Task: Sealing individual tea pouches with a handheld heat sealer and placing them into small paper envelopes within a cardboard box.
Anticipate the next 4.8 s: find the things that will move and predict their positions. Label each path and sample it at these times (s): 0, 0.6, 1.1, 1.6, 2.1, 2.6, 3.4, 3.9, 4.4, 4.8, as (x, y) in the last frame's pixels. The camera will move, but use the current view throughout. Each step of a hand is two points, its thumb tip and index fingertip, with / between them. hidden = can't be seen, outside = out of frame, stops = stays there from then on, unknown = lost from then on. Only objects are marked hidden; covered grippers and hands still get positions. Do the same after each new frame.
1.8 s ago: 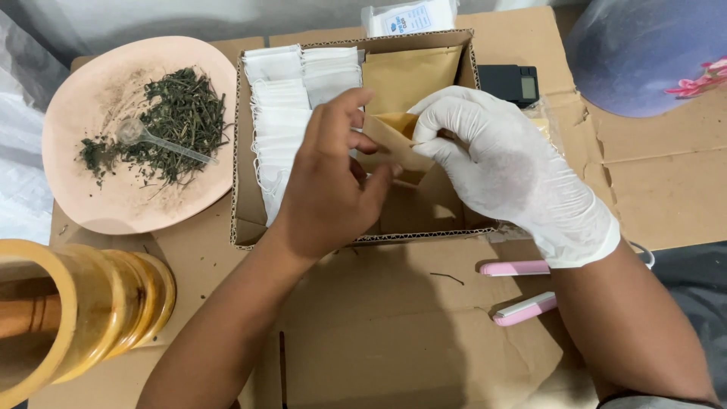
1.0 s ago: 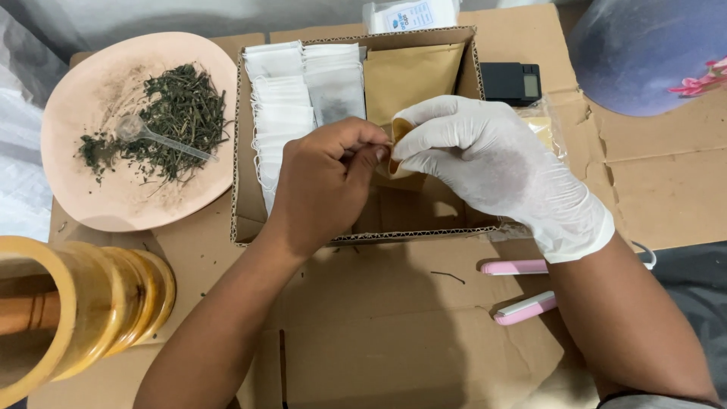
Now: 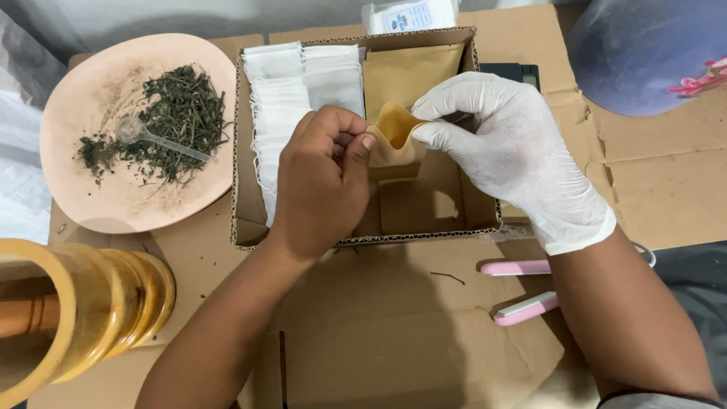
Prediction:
small brown paper envelope: (395, 141) (373, 158) (376, 148) (377, 143) (376, 143) (373, 150) (372, 157) (377, 164) (384, 169) (383, 172)
left hand: (363, 139)/(365, 143) (339, 154)/(336, 157) (348, 145)/(342, 143) (349, 133)/(343, 129) (349, 130)/(336, 129) (352, 151)/(357, 114) (357, 156)/(339, 129) (366, 168)/(362, 116) (359, 139)/(366, 123) (360, 125)/(366, 116)
right hand: (412, 134)/(417, 116) (403, 135)/(405, 128) (406, 115)/(407, 104) (412, 110)/(408, 96) (407, 111)/(404, 101) (396, 132)/(393, 114) (386, 159)/(372, 132) (385, 155)/(381, 151) (391, 149)/(383, 133) (394, 160)/(385, 123)

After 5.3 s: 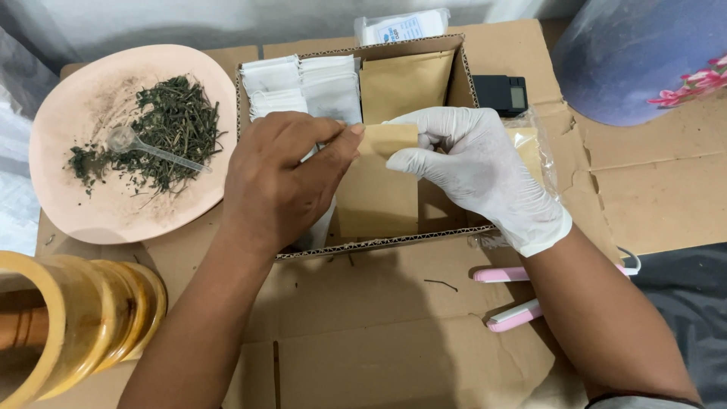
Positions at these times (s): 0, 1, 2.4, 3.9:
small brown paper envelope: (378, 180) (376, 182) (382, 178) (359, 170)
left hand: (349, 132)/(358, 135) (357, 173)/(356, 144) (359, 160)/(359, 158) (355, 165)/(341, 161)
right hand: (387, 161)/(377, 131) (382, 172)/(380, 161) (383, 156)/(377, 145) (378, 165)/(372, 157)

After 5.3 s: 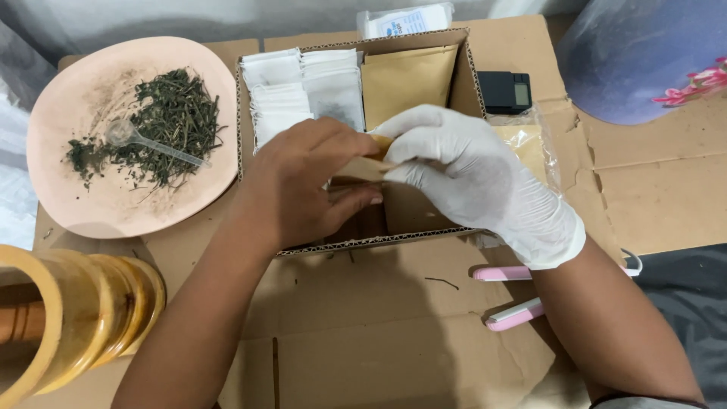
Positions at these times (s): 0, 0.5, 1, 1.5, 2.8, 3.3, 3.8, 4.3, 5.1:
small brown paper envelope: (366, 167) (369, 149) (368, 160) (360, 144) (353, 142) (366, 168) (368, 172) (368, 178) (367, 156)
left hand: (376, 191)/(379, 149) (358, 176)/(363, 160) (361, 196)/(358, 186) (351, 157)/(353, 150) (342, 141)/(348, 151) (357, 159)/(356, 188) (357, 158)/(338, 181) (361, 164)/(321, 179) (342, 144)/(314, 119)
right hand: (387, 172)/(386, 164) (391, 162)/(384, 87) (394, 148)/(386, 136) (394, 153)/(377, 137) (373, 206)/(378, 104) (374, 233)/(374, 111) (370, 225)/(352, 122) (373, 229)/(346, 129) (390, 157)/(369, 144)

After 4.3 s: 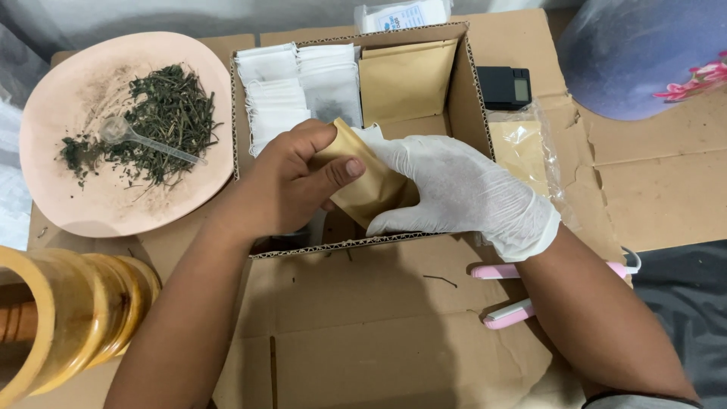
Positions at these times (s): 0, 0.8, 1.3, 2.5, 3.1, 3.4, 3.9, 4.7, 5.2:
small brown paper envelope: (366, 176) (365, 153) (370, 163) (367, 165) (363, 172) (366, 164) (367, 162) (342, 152) (353, 168)
left hand: (359, 161)/(317, 177) (339, 142)/(311, 116) (359, 169)/(342, 149) (361, 174)/(346, 154) (360, 179)/(345, 160) (343, 170)/(336, 147) (342, 172)/(357, 157) (303, 134)/(315, 138) (311, 175)/(330, 167)
right hand: (371, 227)/(344, 126) (388, 154)/(367, 141) (377, 172)/(361, 167) (381, 168)/(373, 172) (379, 172)/(365, 173) (375, 173)/(373, 172) (391, 172)/(377, 160) (389, 172)/(387, 164) (396, 166)/(379, 155)

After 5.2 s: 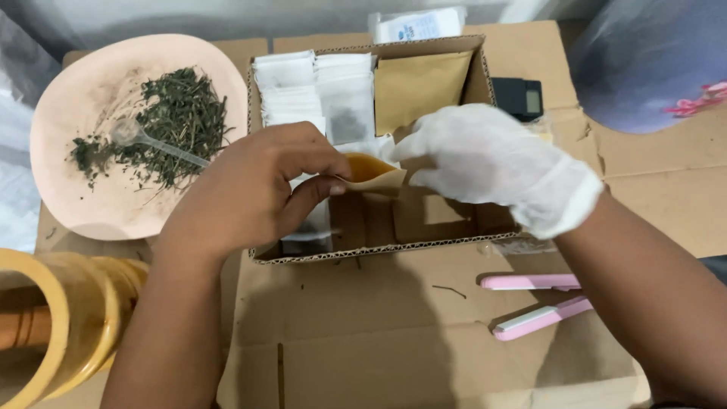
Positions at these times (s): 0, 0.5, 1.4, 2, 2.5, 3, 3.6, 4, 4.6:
small brown paper envelope: (370, 178) (374, 172) (376, 177) (385, 163) (391, 161) (390, 168) (388, 163) (388, 168) (379, 170)
white tea pouch: (370, 148) (369, 143) (412, 111) (431, 91) (445, 89) (437, 75) (426, 102) (414, 80) (409, 96)
left hand: (328, 184)/(348, 177) (337, 172)/(346, 176) (375, 174)/(359, 153) (376, 178)/(372, 145) (384, 176)/(379, 144) (371, 173)/(375, 145) (366, 177)/(385, 139) (367, 172)/(376, 144) (342, 169)/(331, 115)
right hand: (410, 176)/(393, 164) (429, 162)/(406, 168) (426, 104)/(399, 84) (473, 119)/(453, 127) (441, 82)/(434, 93) (452, 91)/(449, 44) (418, 121)/(424, 131) (409, 123)/(364, 113) (415, 127)/(369, 124)

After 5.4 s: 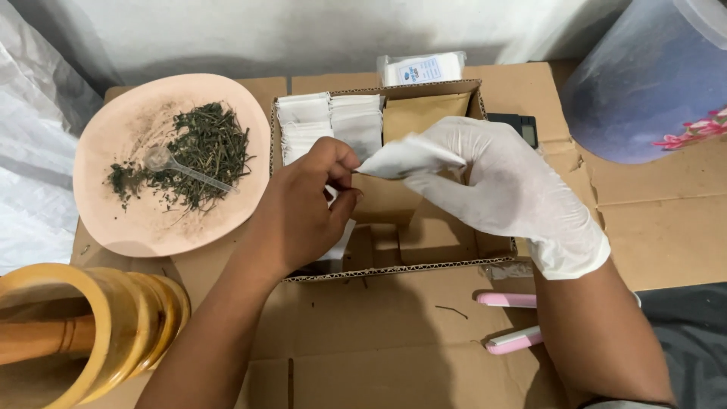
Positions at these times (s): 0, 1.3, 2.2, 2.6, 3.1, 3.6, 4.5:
white tea pouch: (407, 158) (391, 159) (395, 161) (390, 156) (391, 156) (384, 153) (377, 159)
left hand: (350, 194)/(351, 169) (363, 194)/(348, 176) (365, 196)/(349, 186) (364, 190)/(352, 183) (366, 185)/(352, 181) (363, 183)/(349, 167) (362, 186)/(346, 182)
right hand: (412, 176)/(392, 166) (410, 161)/(406, 162) (414, 160)/(414, 163) (413, 164)/(403, 162) (412, 168)/(389, 155) (400, 170)/(372, 122) (407, 158)/(390, 168)

